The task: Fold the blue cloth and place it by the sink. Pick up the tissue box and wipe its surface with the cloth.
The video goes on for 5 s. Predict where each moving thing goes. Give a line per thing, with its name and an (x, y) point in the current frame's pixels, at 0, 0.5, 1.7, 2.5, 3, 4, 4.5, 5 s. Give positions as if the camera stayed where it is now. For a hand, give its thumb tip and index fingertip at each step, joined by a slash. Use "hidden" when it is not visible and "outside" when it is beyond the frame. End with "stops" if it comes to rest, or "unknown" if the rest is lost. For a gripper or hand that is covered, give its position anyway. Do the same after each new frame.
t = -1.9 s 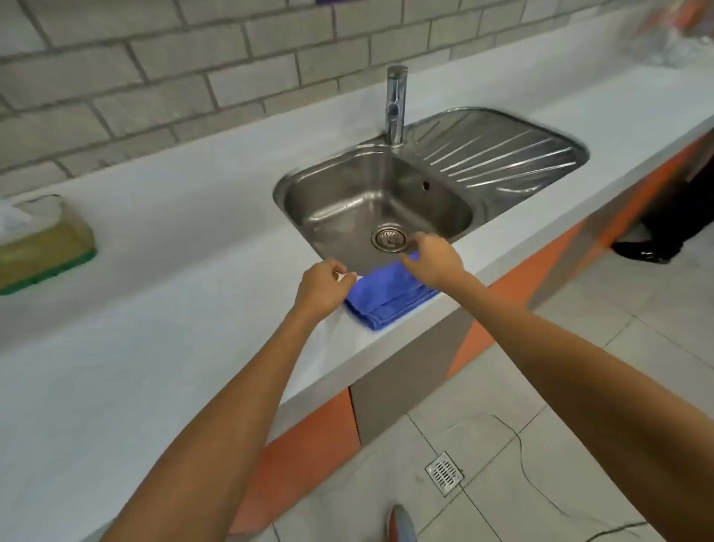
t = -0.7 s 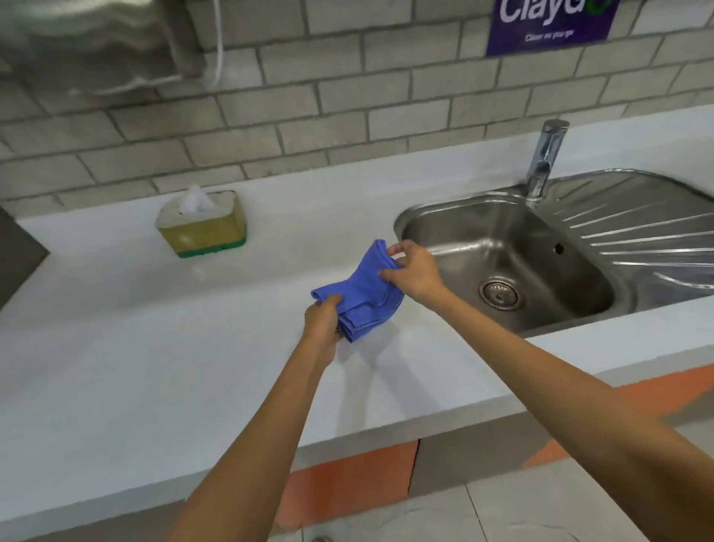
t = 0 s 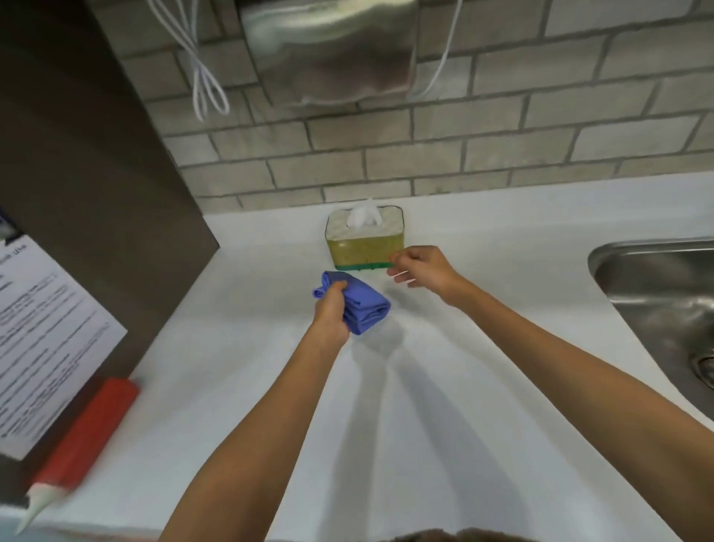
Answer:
blue cloth: (357, 303) (308, 252) (315, 247) (311, 273) (314, 276) (330, 291) (352, 302) (350, 297)
yellow and green tissue box: (366, 237) (366, 237) (375, 268) (373, 292) stops
left hand: (351, 283)/(351, 291) (306, 241)/(305, 247) (319, 237)/(324, 260) (317, 262)/(315, 283) (322, 280)/(323, 285) (339, 297)/(324, 275) (378, 312)/(373, 288) (371, 309)/(368, 283)
right hand: (395, 260)/(388, 263) (405, 225)/(413, 230) (411, 233)/(418, 257) (407, 252)/(416, 266) (409, 266)/(417, 271) (402, 269)/(391, 279) stops

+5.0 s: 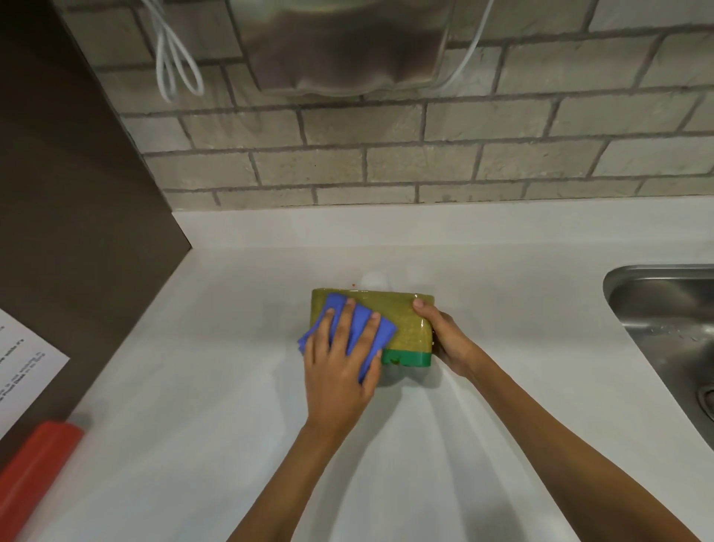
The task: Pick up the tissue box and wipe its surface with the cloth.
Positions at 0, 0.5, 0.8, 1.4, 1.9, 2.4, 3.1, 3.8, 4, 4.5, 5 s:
blue cloth: (348, 331) (345, 334) (383, 323) (385, 333) (318, 337) (315, 353) (287, 359) (289, 326) (285, 327) (259, 367) (290, 350)
yellow and green tissue box: (374, 324) (374, 326) (367, 320) (367, 319) (355, 320) (344, 332) (339, 336) (354, 334) (352, 334) (353, 334) (361, 340)
left hand: (373, 347)/(369, 314) (371, 346)/(363, 315) (415, 341)/(410, 306) (419, 351)/(414, 317) (342, 331)/(303, 326) (348, 326)/(321, 335) (303, 348)/(291, 339) (299, 312)/(298, 301) (285, 311)/(286, 302) (232, 357)/(236, 352) (313, 342)/(294, 328)
right hand: (410, 302)/(396, 308) (408, 304)/(399, 312) (410, 298)/(393, 310) (404, 303)/(397, 313) (370, 318)/(396, 293) (369, 333)/(388, 295) (389, 363)/(380, 346) (433, 288)/(421, 290) (419, 287)/(399, 290) (413, 297)/(394, 299) (427, 317)/(411, 322)

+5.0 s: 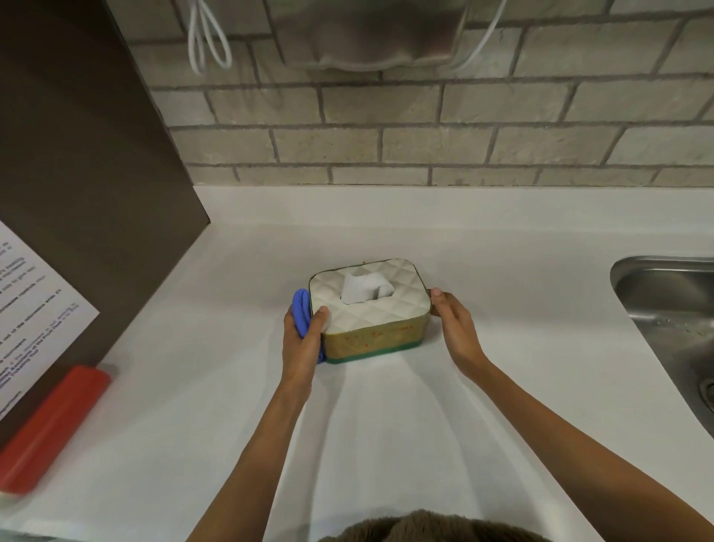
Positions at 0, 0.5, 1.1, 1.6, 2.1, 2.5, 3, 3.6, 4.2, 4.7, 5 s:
blue cloth: (302, 314) (309, 300) (314, 315) (319, 283) (353, 278) (345, 284) (359, 301) (366, 276) (395, 295) (393, 305) (406, 307)
yellow and green tissue box: (369, 308) (376, 309) (384, 307) (389, 295) (386, 294) stops
left hand: (324, 307)/(307, 295) (323, 287)/(319, 293) (342, 260)/(340, 290) (312, 276)/(320, 274) (381, 284)/(363, 261) (361, 296)/(351, 272) (382, 320)/(379, 293) (392, 272)/(377, 249) (419, 310)/(406, 282) (414, 321)/(406, 292) (436, 325)/(428, 291)
right hand: (433, 289)/(418, 294) (421, 297)/(411, 288) (431, 271)/(435, 284) (425, 269)/(407, 280) (422, 269)/(404, 285) (421, 268)/(407, 285) (419, 269)/(408, 288) (420, 273)/(411, 287) (425, 268)/(410, 288) (422, 272)/(411, 288) (420, 273)/(412, 291)

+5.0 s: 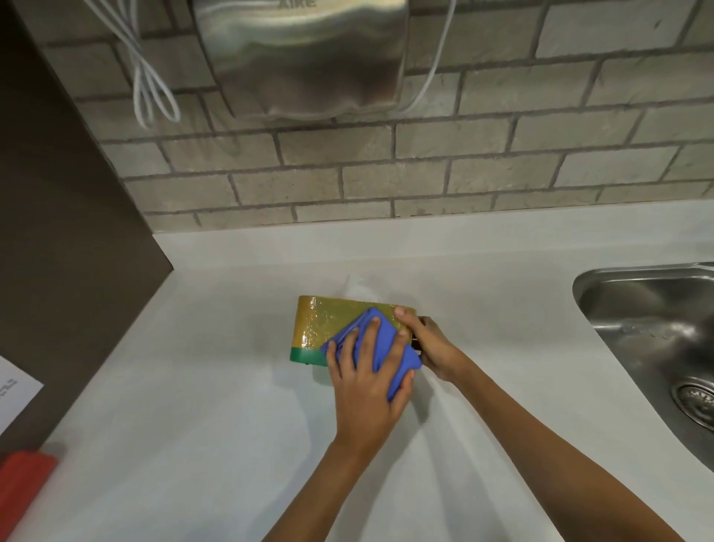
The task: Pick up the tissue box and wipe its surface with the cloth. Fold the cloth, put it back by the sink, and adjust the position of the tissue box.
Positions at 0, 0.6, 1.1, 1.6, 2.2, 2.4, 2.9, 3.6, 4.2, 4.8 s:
blue cloth: (376, 348) (307, 310) (349, 356) (284, 347) (285, 352) (278, 361) (355, 412) outside outside outside
yellow and green tissue box: (354, 333) (351, 328) (350, 327) (344, 331) (343, 323) (341, 323) stops
left hand: (408, 365)/(397, 329) (314, 300)/(288, 286) (364, 358)/(348, 329) (267, 320)/(278, 324) (271, 328)/(279, 341) (261, 337)/(275, 348) (334, 359)/(365, 381) outside outside (600, 410)/(572, 407)
right hand: (388, 309)/(383, 328) (383, 302)/(382, 314) (383, 305)/(381, 317) (369, 319)/(386, 292) (377, 345)/(384, 285) (378, 348)/(400, 276) (359, 416)/(370, 406) outside outside (637, 403)/(626, 388)

